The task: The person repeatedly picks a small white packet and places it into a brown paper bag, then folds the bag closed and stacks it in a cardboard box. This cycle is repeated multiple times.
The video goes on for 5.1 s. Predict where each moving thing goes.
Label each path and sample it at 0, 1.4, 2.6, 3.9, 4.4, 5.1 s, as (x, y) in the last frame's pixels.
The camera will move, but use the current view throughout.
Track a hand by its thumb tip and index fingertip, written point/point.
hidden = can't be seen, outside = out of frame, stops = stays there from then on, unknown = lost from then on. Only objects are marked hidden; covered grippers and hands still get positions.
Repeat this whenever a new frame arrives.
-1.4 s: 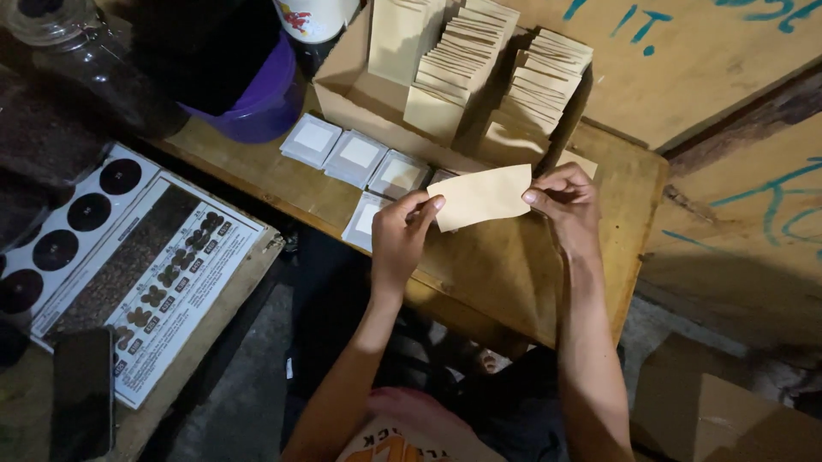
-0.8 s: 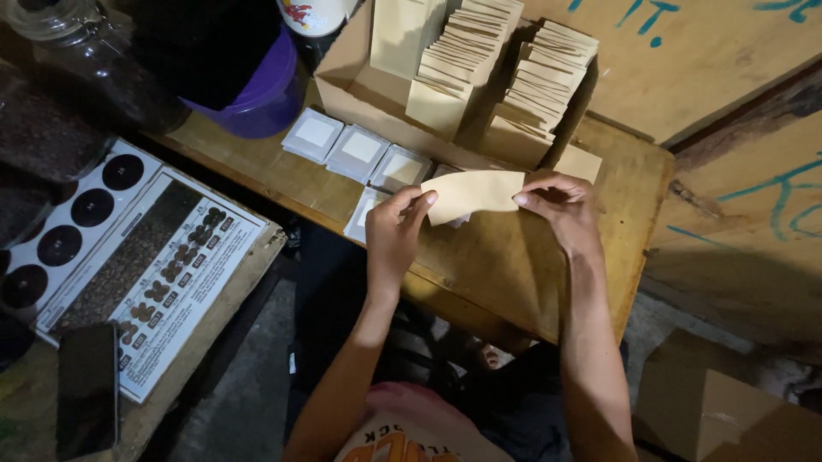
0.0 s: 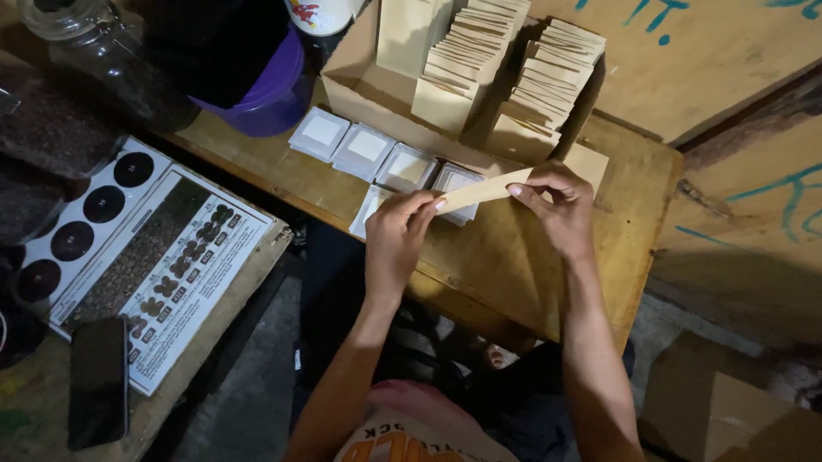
brown paper bag: (483, 191) (484, 197) (435, 197) (379, 188) stops
left hand: (442, 200)/(441, 202) (447, 207)/(443, 199) (472, 212)/(387, 161) (395, 178)/(327, 166) (397, 183)/(334, 172) (394, 176)/(326, 171)
right hand: (508, 188)/(519, 188) (519, 198)/(505, 192) (455, 243)/(446, 214) (463, 206)/(490, 205) (453, 205)/(485, 202) (466, 208)/(502, 189)

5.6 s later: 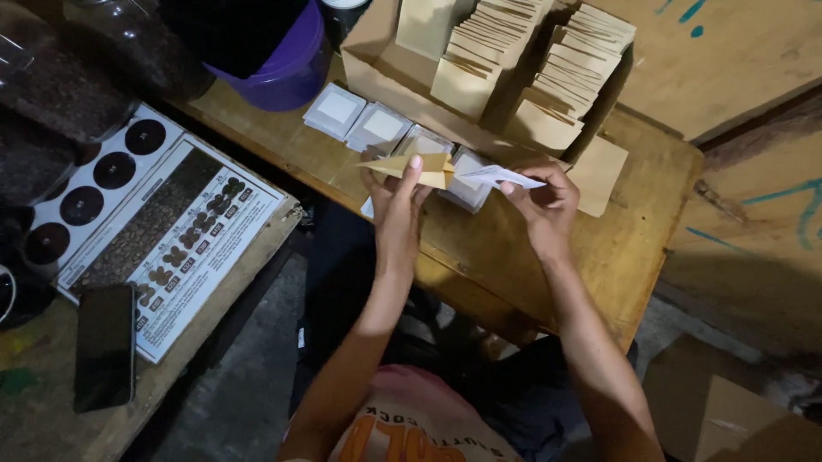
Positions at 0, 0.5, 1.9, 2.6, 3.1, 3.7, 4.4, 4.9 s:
brown paper bag: (407, 169) (425, 174) (442, 182) (445, 177) (515, 184) (513, 203) (540, 195) (493, 171)
left hand: (415, 153)/(360, 153) (441, 162)/(386, 155) (460, 171)/(400, 162) (447, 161)/(410, 167) (479, 171)/(468, 159) (501, 219)/(489, 216) (493, 236)/(496, 213) (465, 146)/(462, 133)
right hand: (503, 185)/(521, 175) (487, 190)/(499, 185) (485, 196)/(494, 188) (501, 197)/(508, 185) (523, 184)/(534, 177) (549, 167)/(543, 196) (589, 153)/(574, 186) (520, 129)/(534, 155)

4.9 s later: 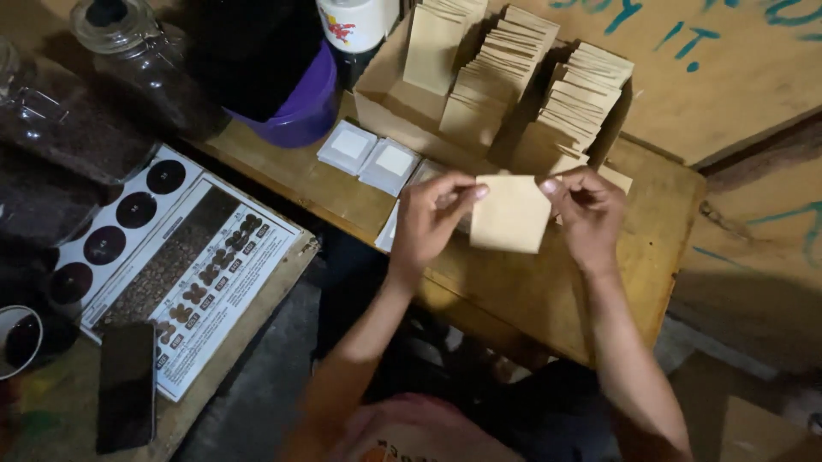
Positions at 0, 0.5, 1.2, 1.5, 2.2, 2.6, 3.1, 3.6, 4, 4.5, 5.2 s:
brown paper bag: (510, 213) (467, 49) (437, 44) (434, 57) (433, 53) (435, 60) stops
brown paper bag: (614, 184) (614, 184) (614, 184) (614, 184) (614, 184) (614, 184) (614, 184) (605, 202) (657, 181) (558, 192) (520, 210)
left hand: (487, 197)/(483, 184) (441, 6)/outside (404, 3)/(413, 9) (394, 21)/(408, 23) (396, 36)/(408, 22) (420, 64)/(427, 55) (475, 111)/(470, 104) (517, 161)/(513, 145) (564, 221)/(556, 198) (541, 206)/(537, 198) (489, 216)/(485, 215)
right hand: (538, 177)/(552, 201) (512, 5)/(531, 27) (462, 17)/(464, 19) (458, 33)/(461, 36) (488, 10)/(467, 16) (649, 54)/(633, 70) (617, 176)/(640, 187) (633, 194)/(658, 189) (682, 174)/(688, 160) (594, 190)/(604, 186) (561, 209)/(581, 193)

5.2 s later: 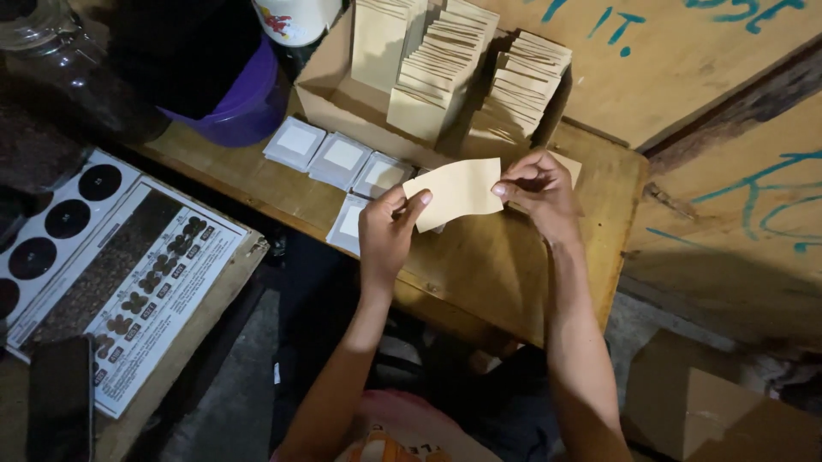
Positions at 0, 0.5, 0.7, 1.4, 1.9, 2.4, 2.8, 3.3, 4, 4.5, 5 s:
brown paper bag: (453, 193) (450, 190) (447, 196) (442, 196) (441, 189) (441, 189) (439, 191) (447, 184) (408, 173) (384, 189) (350, 193)
left hand: (423, 200)/(421, 201) (421, 200)/(421, 207) (412, 198)/(415, 203) (430, 205)/(424, 200) (423, 200)/(419, 193) (410, 193)/(415, 194) (406, 193)/(412, 200) (421, 208)/(410, 183) (416, 191)/(356, 156) (412, 182)/(337, 155) (367, 174)/(301, 171)
right hand: (494, 190)/(512, 173) (484, 193)/(489, 179) (484, 192)/(490, 183) (473, 199)/(483, 189) (477, 183)/(479, 185) (482, 191)/(477, 192) (477, 196)/(463, 183) (492, 186)/(478, 167) (442, 217)/(439, 183) (414, 232)/(409, 203) (443, 199)/(442, 192)

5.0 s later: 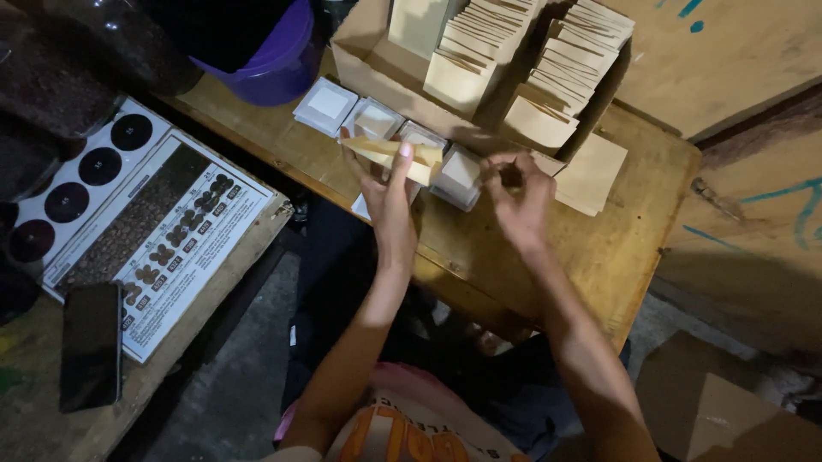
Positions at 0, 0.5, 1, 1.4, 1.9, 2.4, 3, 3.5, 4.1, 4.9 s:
brown paper bag: (392, 158) (384, 157) (383, 158) (383, 160) (400, 167) (408, 170) (418, 173) (413, 173) (425, 171) (481, 170)
small white packet: (460, 172) (461, 173) (481, 177) (476, 165) (472, 178) (477, 177) hidden hidden hidden hidden
left hand: (408, 140)/(336, 132) (397, 143)/(333, 136) (392, 137)/(331, 135) (392, 136)/(336, 151) (406, 145)/(357, 155) (418, 152)/(354, 156) (433, 160)/(362, 161) (434, 156)/(368, 161) (418, 151)/(384, 157) (455, 164)/(452, 159)
right hand: (481, 173)/(481, 167) (455, 206)/(478, 208) (475, 183)/(482, 183) (480, 177)/(499, 149) (475, 182)/(483, 170) (478, 179)/(480, 172) (470, 183)/(471, 176) (466, 192)/(476, 156) (461, 197)/(505, 149) (474, 196)/(485, 157)

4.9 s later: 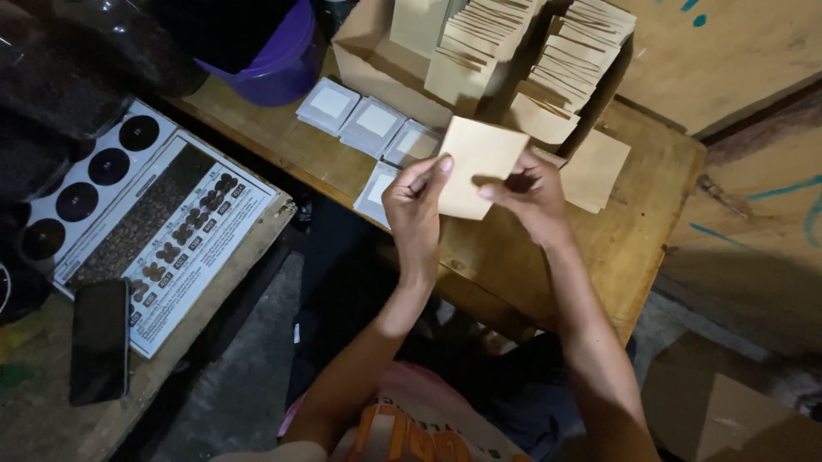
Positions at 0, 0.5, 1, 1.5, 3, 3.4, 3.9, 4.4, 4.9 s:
brown paper bag: (479, 167) (451, 143) (479, 168) (481, 108) outside outside (414, 3) stops
left hand: (453, 161)/(450, 156) (430, 153)/(424, 148) (450, 164)/(445, 156) (451, 80)/(451, 73) outside outside outside (465, 62)/(465, 62) (514, 138)/(513, 123)
right hand: (473, 193)/(484, 155) (476, 179)/(483, 156) (509, 158)/(511, 153) (525, 76)/(532, 73) outside outside outside (673, 122)/(669, 122) (616, 164)/(639, 151)

